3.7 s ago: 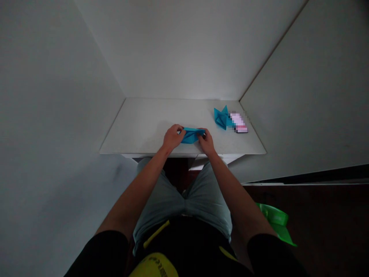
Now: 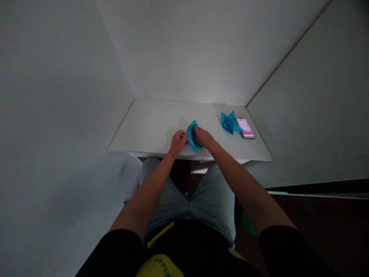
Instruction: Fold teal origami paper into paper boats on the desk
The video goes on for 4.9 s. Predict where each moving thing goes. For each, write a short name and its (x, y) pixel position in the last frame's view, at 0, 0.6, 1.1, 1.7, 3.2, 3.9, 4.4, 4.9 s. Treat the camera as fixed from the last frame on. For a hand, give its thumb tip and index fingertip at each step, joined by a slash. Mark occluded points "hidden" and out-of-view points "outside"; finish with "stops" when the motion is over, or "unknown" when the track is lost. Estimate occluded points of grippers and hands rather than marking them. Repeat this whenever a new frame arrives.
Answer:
teal origami paper: (193, 135) (195, 137) (197, 135) (204, 134) (187, 134) (164, 126) (142, 125) (141, 126)
left hand: (187, 135)/(186, 137) (188, 136)/(187, 139) (187, 136)/(186, 139) (189, 135)/(187, 138) (163, 127)/(163, 131) (165, 137)/(160, 129) (150, 136)/(140, 129) (148, 135)/(138, 130)
right hand: (195, 139)/(194, 131) (198, 140)/(197, 138) (203, 132)/(199, 132) (218, 131)/(218, 132) (214, 135)/(213, 135) (211, 137)/(210, 137) (209, 138)/(209, 133) (224, 138)/(229, 131)

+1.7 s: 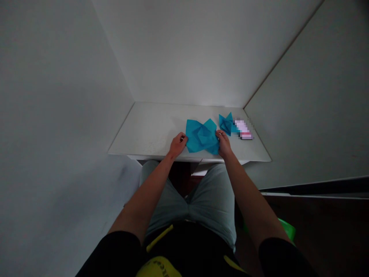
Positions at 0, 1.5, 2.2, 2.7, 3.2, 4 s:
teal origami paper: (202, 136) (186, 136) (163, 128) (141, 128) stops
teal origami paper: (225, 125) (225, 125) (225, 125) (225, 125) (224, 127) (209, 125)
left hand: (187, 138)/(186, 140) (162, 130)/(162, 133) (164, 139)/(159, 132) (149, 139)/(139, 132) (147, 138)/(138, 133) (184, 140)/(178, 129)
right hand: (216, 133)/(216, 134) (212, 137)/(211, 137) (209, 139)/(209, 139) (208, 140)/(208, 134) (222, 139)/(227, 133) (208, 137)/(204, 135)

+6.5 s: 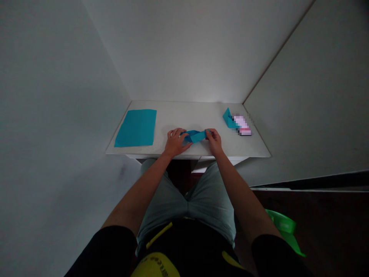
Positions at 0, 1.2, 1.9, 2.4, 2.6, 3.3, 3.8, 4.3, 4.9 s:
left hand: (190, 142)/(189, 136) (189, 138)/(192, 139) (187, 137)/(187, 138) (194, 129)/(190, 131) (195, 130)/(194, 132) (201, 130)/(201, 131) (194, 134)/(192, 137) (196, 138)/(192, 135) (194, 136)/(192, 134)
right hand: (206, 131)/(205, 132) (201, 133)/(198, 133) (199, 135)/(198, 134) (209, 131)/(202, 129) (203, 133)/(200, 129) (214, 129)/(200, 128) (208, 132)/(209, 125) (202, 135)/(204, 127) (200, 137)/(202, 127)

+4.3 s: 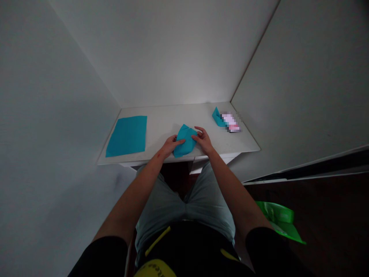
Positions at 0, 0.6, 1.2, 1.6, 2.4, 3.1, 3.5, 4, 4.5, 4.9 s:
teal origami paper: (185, 141) (184, 139) (176, 138) (176, 142) (176, 140) (178, 135) (183, 137) (186, 138) (184, 140) (180, 144)
left hand: (186, 139)/(183, 137) (184, 138)/(183, 136) (175, 146)/(180, 145) (181, 150)/(182, 144) (185, 149)/(184, 141) (186, 151)/(186, 144) (186, 152)/(188, 147) (184, 162)/(185, 149) (176, 162)/(181, 154) (180, 141)/(181, 136)
right hand: (192, 136)/(194, 128) (190, 139)/(191, 129) (199, 130)/(195, 128) (183, 147)/(182, 137) (187, 139)/(186, 140) (195, 128)/(197, 129) (203, 131)/(204, 132) (211, 128)/(211, 130) (210, 128)/(211, 130) (204, 130)/(204, 131)

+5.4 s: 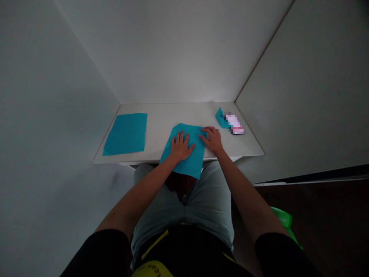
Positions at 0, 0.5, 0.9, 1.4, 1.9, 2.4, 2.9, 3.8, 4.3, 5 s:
teal origami paper: (184, 150) (187, 151) (186, 152) (182, 148) (182, 145) (179, 141) stops
left hand: (194, 144)/(189, 133) (179, 129)/(175, 124) (173, 128)/(174, 124) (184, 139)/(178, 127) (190, 148)/(189, 137) (188, 148)/(181, 133) (184, 154)/(181, 136) (184, 153)/(180, 136) (174, 140)/(161, 128) (168, 137)/(154, 128)
right hand: (200, 134)/(201, 130) (195, 138)/(194, 135) (195, 138)/(194, 134) (194, 140)/(194, 132) (194, 138)/(196, 129) (192, 144)/(192, 133) (192, 142)/(192, 132) (188, 144)/(189, 135) stops

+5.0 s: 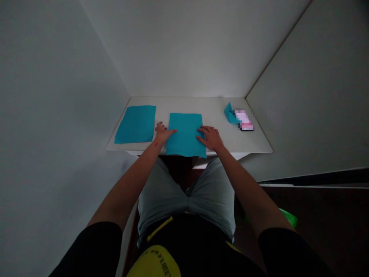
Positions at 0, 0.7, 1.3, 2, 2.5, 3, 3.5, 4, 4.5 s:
teal origami paper: (186, 134) (150, 123) (141, 125) stops
teal origami paper: (231, 115) (231, 115) (231, 115) (200, 116) (188, 130) (189, 133) stops
left hand: (176, 130)/(162, 121) (139, 124)/(127, 114) (189, 141)/(186, 130) (189, 136)/(182, 126) (180, 132)/(181, 127) (182, 131)/(180, 129) (180, 132)/(180, 131) (179, 132)/(179, 131) (182, 134)/(182, 131)
right hand: (197, 136)/(197, 130) (203, 129)/(205, 124) (215, 127)/(221, 120) (203, 130)/(201, 127) (201, 129)/(204, 124) (202, 130)/(202, 128) (236, 121)/(245, 116) (215, 118)/(213, 116) (201, 133)/(199, 131)

